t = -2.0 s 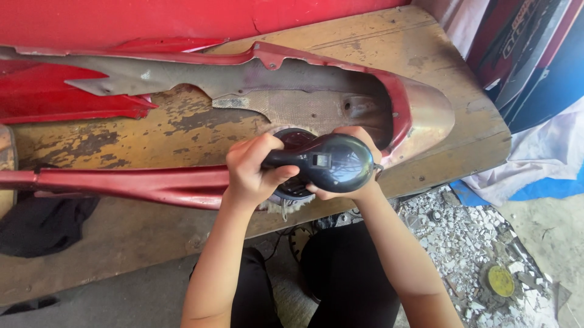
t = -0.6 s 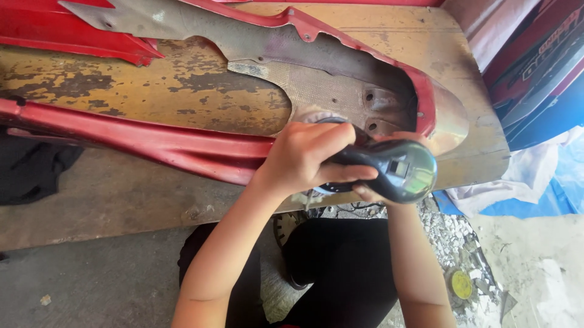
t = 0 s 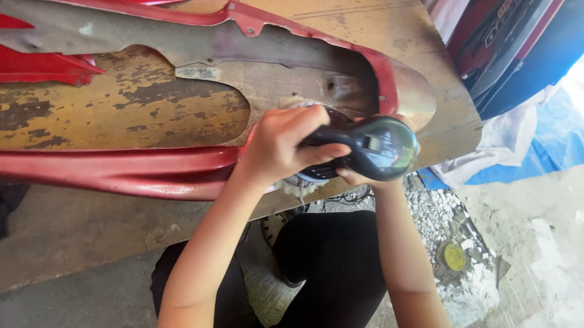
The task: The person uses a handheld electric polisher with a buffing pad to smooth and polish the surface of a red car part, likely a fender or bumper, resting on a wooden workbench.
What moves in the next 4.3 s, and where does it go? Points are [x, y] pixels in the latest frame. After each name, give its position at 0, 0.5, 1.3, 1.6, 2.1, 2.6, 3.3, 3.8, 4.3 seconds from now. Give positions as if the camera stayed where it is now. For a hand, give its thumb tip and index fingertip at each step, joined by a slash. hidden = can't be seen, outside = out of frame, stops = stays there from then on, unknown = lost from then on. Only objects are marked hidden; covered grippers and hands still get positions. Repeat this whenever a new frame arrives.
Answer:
black electric polisher with buffing pad: [351, 149] [387, 158] [405, 136] [397, 149] [417, 119] [428, 142] [432, 139] [439, 146] [446, 130]
left hand: [349, 151]/[316, 133] [393, 153]/[362, 138] [417, 118]/[393, 106] [400, 137]/[373, 123] [422, 92]/[396, 86] [436, 126]/[422, 105] [438, 123]/[425, 103] [450, 133]/[438, 113] [454, 116]/[441, 100]
right hand: [339, 172]/[374, 121] [364, 174]/[401, 136] [389, 152]/[426, 117] [381, 165]/[417, 125] [405, 136]/[442, 105] [409, 156]/[452, 128] [416, 152]/[463, 127] [418, 158]/[466, 132] [429, 144]/[481, 119]

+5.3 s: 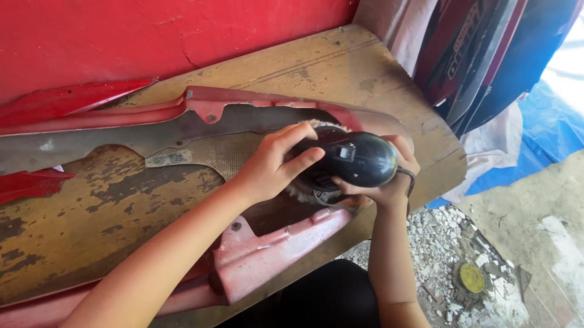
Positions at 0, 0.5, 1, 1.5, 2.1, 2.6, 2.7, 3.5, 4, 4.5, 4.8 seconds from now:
black electric polisher with buffing pad: [343, 162] [326, 156] [326, 154] [330, 163] [340, 169] [325, 176] [332, 170] [296, 169] [287, 178] [280, 177] [287, 185]
left hand: [322, 154]/[312, 145] [300, 131]/[297, 152] [294, 121]/[290, 144] [300, 130]/[296, 153] [313, 136]/[311, 157] [295, 152]/[294, 173] [301, 145]/[299, 168] [264, 141]/[263, 165] [254, 150]/[256, 175] [249, 142]/[249, 166] [258, 153]/[257, 175]
right hand: [336, 174]/[364, 141] [316, 172]/[334, 133] [317, 166]/[336, 131] [320, 177]/[339, 141] [332, 180]/[352, 147] [319, 194]/[337, 155] [323, 188]/[341, 152] [294, 187]/[311, 146] [285, 197]/[300, 157] [280, 199]/[295, 154] [288, 207]/[299, 165]

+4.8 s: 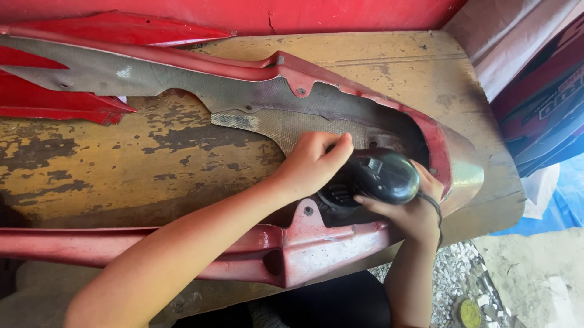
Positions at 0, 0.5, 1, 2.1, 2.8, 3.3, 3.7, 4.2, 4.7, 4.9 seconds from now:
black electric polisher with buffing pad: [367, 179] [344, 180] [355, 175] [336, 131] [358, 138] [370, 128] [387, 136] [409, 139] [425, 138] [432, 139]
left hand: [351, 138]/[335, 160] [316, 147]/[302, 171] [336, 142]/[327, 159] [313, 89]/[305, 112] [333, 98]/[320, 120] [347, 91]/[335, 115] [365, 95]/[354, 113] [394, 97]/[378, 117] [413, 92]/[398, 114] [425, 94]/[408, 116]
right hand: [359, 200]/[382, 162] [339, 205]/[360, 163] [352, 198]/[373, 157] [342, 149]/[351, 110] [362, 161]/[373, 115] [377, 149]/[390, 108] [389, 154]/[411, 112] [413, 157]/[430, 115] [423, 157]/[446, 116] [429, 156]/[452, 118]

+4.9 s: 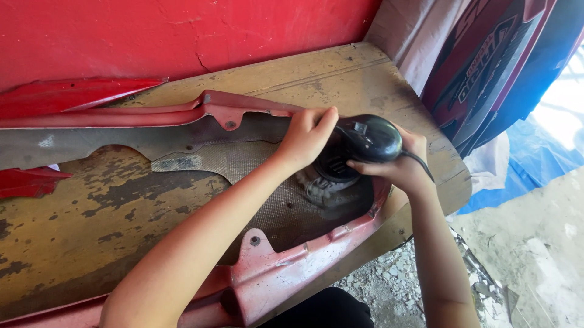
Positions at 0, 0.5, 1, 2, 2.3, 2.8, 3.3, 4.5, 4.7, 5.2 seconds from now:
black electric polisher with buffing pad: [352, 148] [309, 151] [291, 150] [263, 202] [278, 211] [294, 213] [320, 214] [407, 322] outside outside
left hand: [335, 109]/[328, 130] [284, 117]/[281, 133] [267, 109]/[265, 130] [232, 164]/[229, 191] [246, 179]/[245, 200] [258, 178]/[258, 196] [287, 179]/[282, 198] [420, 310]/[395, 310] [386, 314]/[364, 315] outside/[358, 324]
right hand: [352, 165]/[363, 126] [312, 171]/[320, 128] [292, 169]/[295, 132] [271, 227]/[269, 185] [283, 234]/[286, 196] [299, 234]/[299, 193] [327, 241]/[326, 195] [372, 323]/[397, 265] outside/[370, 274] outside/[372, 291]

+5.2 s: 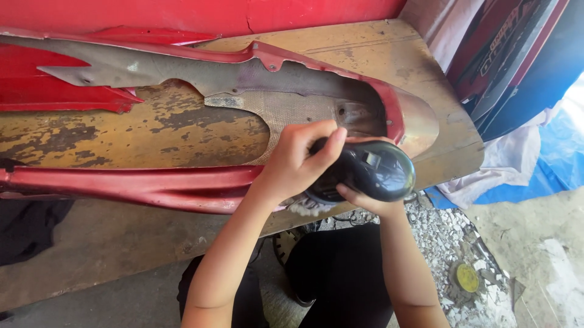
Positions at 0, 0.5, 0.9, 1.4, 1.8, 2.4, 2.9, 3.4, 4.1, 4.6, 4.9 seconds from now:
black electric polisher with buffing pad: [356, 171] [349, 182] [336, 185] [351, 176] [326, 155] [365, 162] [369, 180] [370, 160] [388, 169] [391, 142] [399, 165]
left hand: [344, 134]/[336, 144] [333, 143]/[324, 157] [319, 147]/[312, 159] [354, 158]/[323, 163] [308, 133]/[282, 147] [363, 141]/[335, 151] [368, 168]/[337, 170] [364, 133]/[340, 141] [398, 152]/[370, 152] [398, 118]/[372, 122] [406, 142]/[381, 144]
right hand: [339, 189]/[354, 147] [330, 196]/[343, 153] [318, 203]/[333, 155] [341, 200]/[359, 158] [315, 175]/[338, 128] [350, 183]/[374, 143] [347, 199]/[363, 156] [355, 182]/[372, 141] [366, 186]/[383, 151] [375, 164]/[398, 130] [375, 182]/[398, 147]

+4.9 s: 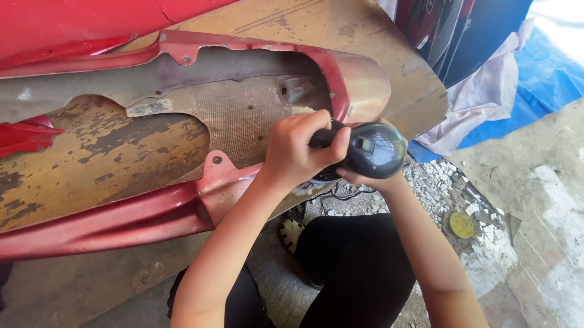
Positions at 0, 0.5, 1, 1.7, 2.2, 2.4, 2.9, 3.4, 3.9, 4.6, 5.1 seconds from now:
black electric polisher with buffing pad: [354, 151] [362, 135] [377, 115] [400, 114] [412, 128] [409, 107] [427, 116] [417, 104] [418, 69] [422, 76] [391, 77]
left hand: [348, 130]/[324, 136] [355, 106]/[331, 115] [375, 83]/[356, 96] [395, 75]/[388, 89] [413, 86]/[407, 98] [406, 65]/[399, 77] [430, 75]/[422, 86] [415, 58]/[405, 73] [420, 15]/[407, 37] [415, 31]/[403, 51] [367, 53]/[355, 71]
right hand: [339, 172]/[354, 129] [348, 154]/[370, 114] [364, 135]/[385, 97] [383, 137]/[418, 95] [388, 150]/[420, 111] [391, 129]/[420, 92] [402, 138]/[440, 98] [395, 128]/[422, 89] [399, 95]/[424, 63] [409, 98]/[425, 62] [385, 95]/[404, 56]

